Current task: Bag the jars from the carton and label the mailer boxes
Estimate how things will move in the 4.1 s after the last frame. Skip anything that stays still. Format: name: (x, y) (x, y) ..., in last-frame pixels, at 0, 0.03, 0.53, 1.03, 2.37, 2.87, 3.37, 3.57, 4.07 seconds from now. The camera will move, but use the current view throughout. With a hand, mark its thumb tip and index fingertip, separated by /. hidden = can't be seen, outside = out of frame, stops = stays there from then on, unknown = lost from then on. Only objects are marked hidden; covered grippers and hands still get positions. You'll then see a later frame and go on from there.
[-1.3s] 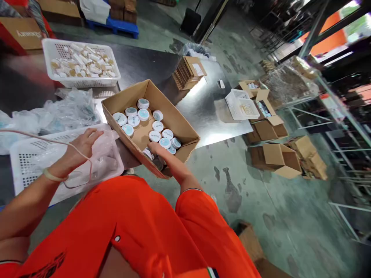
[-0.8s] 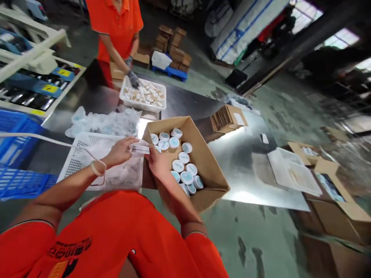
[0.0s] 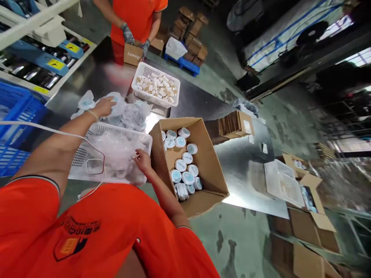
round white jar with blue label: hidden hidden hidden hidden hidden (153, 146) (149, 137) (146, 134) (126, 102)
clear bubble bag: hidden hidden (118, 159) (152, 149) (139, 152) (140, 150) (142, 147) (143, 140) (128, 104)
left hand: (113, 108)/(117, 105) (115, 111)/(118, 108) (112, 159)/(114, 154) (153, 154)/(148, 146) (133, 150)/(141, 147) unknown
right hand: (132, 158)/(132, 151) (131, 158)/(131, 150) (121, 160)/(125, 161) (159, 137)/(156, 145) unknown

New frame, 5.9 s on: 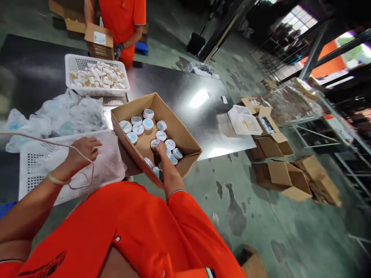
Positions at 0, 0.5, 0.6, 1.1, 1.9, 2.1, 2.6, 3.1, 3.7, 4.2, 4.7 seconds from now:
round white jar with blue label: (156, 145) (105, 135) (106, 135) (50, 102) hidden hidden hidden hidden hidden hidden hidden
clear bubble bag: (101, 148) (104, 147) (103, 141) (57, 103) hidden hidden hidden hidden hidden hidden hidden
round white jar with blue label: hidden hidden hidden hidden hidden hidden hidden (142, 126) (96, 137) (28, 110) hidden
clear bubble bag: hidden hidden hidden hidden (109, 133) (108, 136) (100, 141) (92, 145) (94, 140) (28, 105) hidden
left hand: (99, 149)/(100, 148) (98, 146)/(105, 137) (96, 146)/(104, 134) (56, 105)/(60, 97) (107, 140)/(97, 137) (99, 136)/(92, 133) unknown
right hand: (154, 146)/(157, 144) (110, 140)/(109, 134) (109, 142)/(108, 137) (117, 160)/(120, 149) (93, 145)/(110, 148) (93, 150)/(104, 151) unknown

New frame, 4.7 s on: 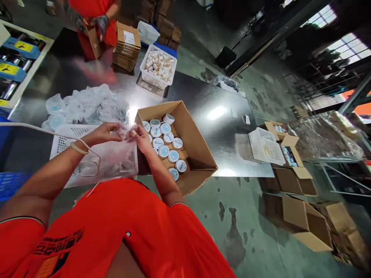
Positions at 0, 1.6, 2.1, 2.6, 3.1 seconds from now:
round white jar with blue label: hidden hidden (128, 140) (115, 125) hidden
clear bubble bag: (126, 134) (117, 139) (122, 152) (115, 129) hidden
left hand: (124, 137)/(122, 129) (117, 136)/(109, 132) (119, 144)/(120, 143) (103, 120)/(113, 112) (102, 120)/(106, 118)

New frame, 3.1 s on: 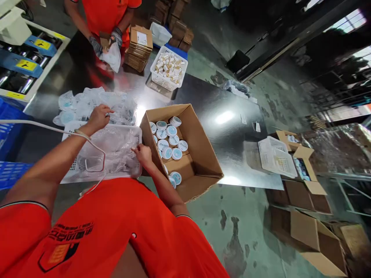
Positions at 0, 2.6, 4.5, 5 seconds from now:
pile of bagged jars: (96, 106) (96, 106) (97, 107) (103, 102)
left hand: (110, 119)/(114, 117) (111, 143)/(111, 140) unknown
right hand: (130, 150)/(134, 151) (146, 136)/(148, 136) (120, 119)/(132, 110) (114, 119)/(135, 109)

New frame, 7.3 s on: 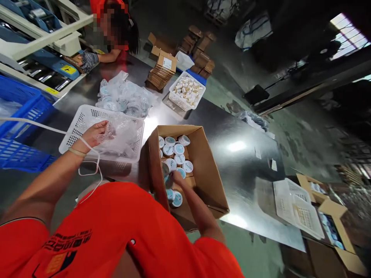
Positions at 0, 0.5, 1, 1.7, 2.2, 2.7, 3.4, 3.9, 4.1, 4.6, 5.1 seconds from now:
round white jar with blue label: hidden hidden hidden (173, 128) (133, 114) hidden hidden hidden hidden hidden hidden
clear bubble bag: (111, 133) (138, 137) (142, 132) (134, 131) (132, 118) hidden hidden hidden hidden hidden hidden
left hand: (113, 127)/(110, 125) (129, 127)/(124, 124) (132, 126)/(129, 124) (124, 134)/(131, 126) (125, 112)/(133, 105) (132, 132)/(133, 127) (127, 111)/(121, 115) (129, 122)/(125, 125) (131, 127)/(125, 126) (123, 127)/(126, 129) (118, 125)/(126, 126)
right hand: (172, 173)/(170, 173) (144, 138)/(144, 140) (155, 133)/(157, 138) (169, 133)/(171, 132) (136, 128)/(140, 116) (146, 146)/(147, 141) (130, 138)/(141, 125) (134, 129)/(138, 123) (136, 128)/(136, 130) (148, 129)/(147, 129) (174, 147)/(176, 148)

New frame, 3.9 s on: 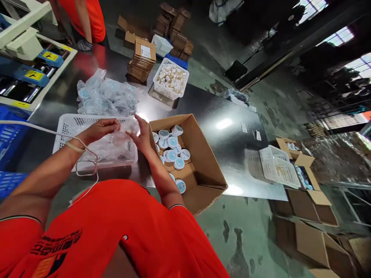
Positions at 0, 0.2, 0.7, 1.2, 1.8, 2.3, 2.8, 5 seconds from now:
round white jar with blue label: hidden hidden hidden (170, 143) (122, 126) (109, 90) hidden hidden
clear bubble bag: (123, 133) (123, 138) (127, 136) (119, 137) (120, 129) (111, 92) hidden hidden
clear bubble bag: hidden hidden hidden hidden hidden hidden (126, 136) (124, 148)
left hand: (119, 126)/(115, 130) (122, 131)/(115, 131) (113, 132)/(117, 133) (108, 130)/(116, 129) (109, 125)/(119, 117) (114, 94)/(111, 85) (116, 129)/(116, 124) (119, 144)/(127, 136)
right hand: (126, 131)/(128, 124) (128, 130)/(128, 133) (140, 128)/(139, 129) (169, 141)/(171, 142) (125, 137)/(125, 124) (121, 149)/(120, 140) (141, 123)/(142, 128) (128, 145)/(129, 138)

